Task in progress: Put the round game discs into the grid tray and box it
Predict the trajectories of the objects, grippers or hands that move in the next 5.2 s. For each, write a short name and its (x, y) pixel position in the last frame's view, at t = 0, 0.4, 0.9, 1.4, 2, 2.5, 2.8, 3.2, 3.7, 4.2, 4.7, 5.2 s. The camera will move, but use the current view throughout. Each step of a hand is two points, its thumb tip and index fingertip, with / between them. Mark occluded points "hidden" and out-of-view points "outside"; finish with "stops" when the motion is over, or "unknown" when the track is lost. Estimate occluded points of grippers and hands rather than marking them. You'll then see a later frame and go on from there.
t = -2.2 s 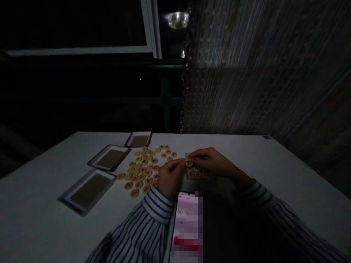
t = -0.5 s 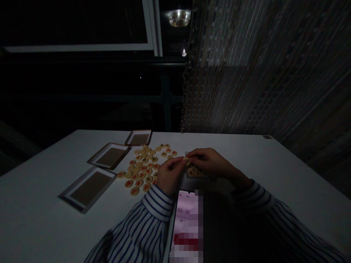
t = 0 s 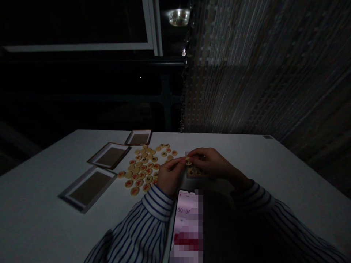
round wooden disc with black character: (189, 162) (185, 159) (186, 158) (197, 149) (208, 147) (207, 153) (207, 154) stops
left hand: (187, 161)/(187, 158) (183, 158)/(183, 156) (183, 159)/(183, 156) (190, 169)/(191, 164) (189, 174)/(191, 168) (190, 174)/(190, 168) (189, 174)/(190, 169) (190, 175)/(190, 169) stops
right hand: (190, 160)/(186, 159) (187, 164)/(183, 155) (188, 164)/(185, 156) (199, 154)/(196, 146) (208, 149)/(207, 145) (208, 154)/(207, 152) (208, 155)/(207, 153) stops

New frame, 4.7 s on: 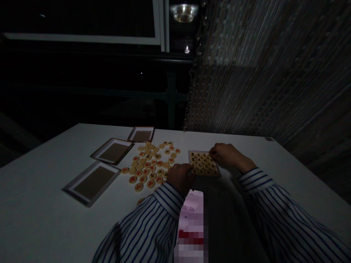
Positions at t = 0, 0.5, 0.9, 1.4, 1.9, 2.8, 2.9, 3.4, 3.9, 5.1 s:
round wooden disc with red character: (141, 201) (141, 201) (141, 201) (141, 201) (141, 201) (141, 201) (141, 201) (141, 201) (141, 201) (165, 210)
left hand: (194, 174)/(194, 169) (195, 174)/(195, 170) (195, 175)/(195, 170) (195, 175)/(194, 169) (193, 174)/(193, 168) (189, 175)/(190, 167) (189, 174)/(190, 167) (190, 172)/(190, 164) (171, 151)/(169, 148) (164, 219)/(166, 202)
right hand: (212, 155)/(211, 154) (212, 155)/(210, 155) (212, 155)/(210, 155) (218, 159)/(214, 155) (221, 175)/(216, 165) (221, 178)/(216, 167) (220, 177)/(215, 166) (220, 176)/(218, 164) (225, 170)/(222, 164) (180, 193)/(177, 190)

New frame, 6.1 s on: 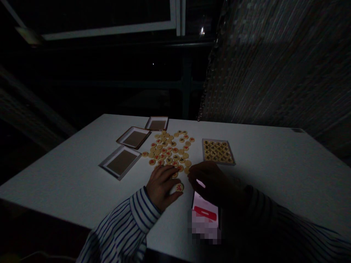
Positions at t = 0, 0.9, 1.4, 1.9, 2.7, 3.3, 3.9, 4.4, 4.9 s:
round wooden disc with red character: (179, 188) (190, 162) (208, 145) (209, 150) stops
left hand: (181, 192)/(181, 182) (192, 166)/(192, 158) (211, 148)/(210, 142) (212, 153)/(211, 146) (211, 153)/(210, 147) (209, 149)/(210, 147) stops
right hand: (194, 179)/(190, 177) (216, 156)/(212, 156) (229, 146)/(224, 146) (225, 138)/(221, 140) (214, 149)/(211, 149) (214, 150)/(212, 150) (215, 148)/(211, 148) (213, 152)/(209, 146) (213, 151)/(210, 147)

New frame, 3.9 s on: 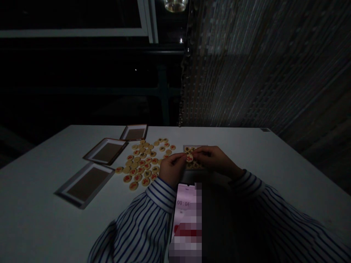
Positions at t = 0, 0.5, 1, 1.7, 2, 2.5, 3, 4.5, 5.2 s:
round wooden disc with red character: (189, 158) (189, 156) (189, 157) (191, 158) (191, 158) (192, 158) (189, 156) (209, 157) (209, 162)
left hand: (188, 156)/(188, 155) (186, 155)/(186, 153) (188, 156)/(188, 155) (189, 157)/(188, 156) (190, 157)/(189, 156) (191, 157)/(190, 156) (188, 156)/(187, 154) (189, 168)/(188, 161) (189, 168)/(189, 162)
right hand: (193, 156)/(190, 156) (191, 161)/(188, 154) (191, 159)/(189, 155) (193, 158)/(189, 154) (193, 157)/(190, 155) (193, 157)/(190, 156) (192, 160)/(188, 153) (211, 160)/(208, 157) (212, 165)/(208, 162)

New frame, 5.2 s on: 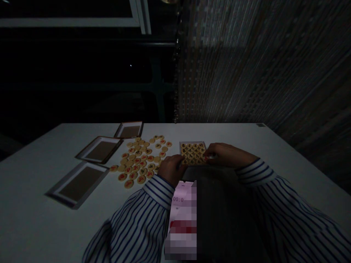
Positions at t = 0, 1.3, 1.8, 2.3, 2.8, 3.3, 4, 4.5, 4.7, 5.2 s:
left hand: (185, 165)/(185, 158) (185, 164)/(185, 158) (185, 165)/(185, 158) (185, 165)/(185, 159) (185, 165)/(185, 158) (185, 165)/(185, 159) (185, 162)/(184, 157) (182, 157)/(182, 155) stops
right hand: (208, 160)/(204, 158) (209, 162)/(206, 161) (209, 162)/(205, 160) (209, 162)/(205, 158) (208, 162)/(205, 161) (209, 163)/(205, 160) (214, 152)/(209, 152) (209, 161)/(204, 161) (208, 161)/(207, 163) (208, 161)/(208, 164)

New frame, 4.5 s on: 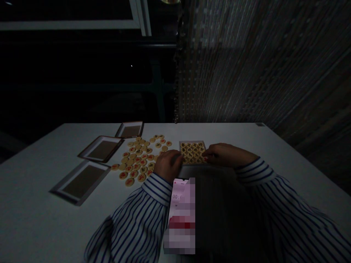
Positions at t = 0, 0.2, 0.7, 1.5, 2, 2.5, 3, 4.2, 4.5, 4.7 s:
left hand: (181, 156)/(181, 154) (181, 156)/(181, 154) (182, 156)/(182, 154) (182, 157)/(182, 155) (182, 156)/(182, 154) (181, 155)/(180, 153) (167, 145)/(166, 143) (138, 180)/(137, 177) (149, 188)/(148, 179) (151, 190)/(149, 178)
right hand: (208, 159)/(204, 160) (207, 160)/(206, 162) (207, 160)/(208, 163) (207, 159)/(207, 161) (207, 160)/(207, 162) (209, 146)/(204, 144) (210, 142)/(202, 138) (162, 165)/(161, 166) (163, 167)/(161, 167) (163, 168)/(161, 166)

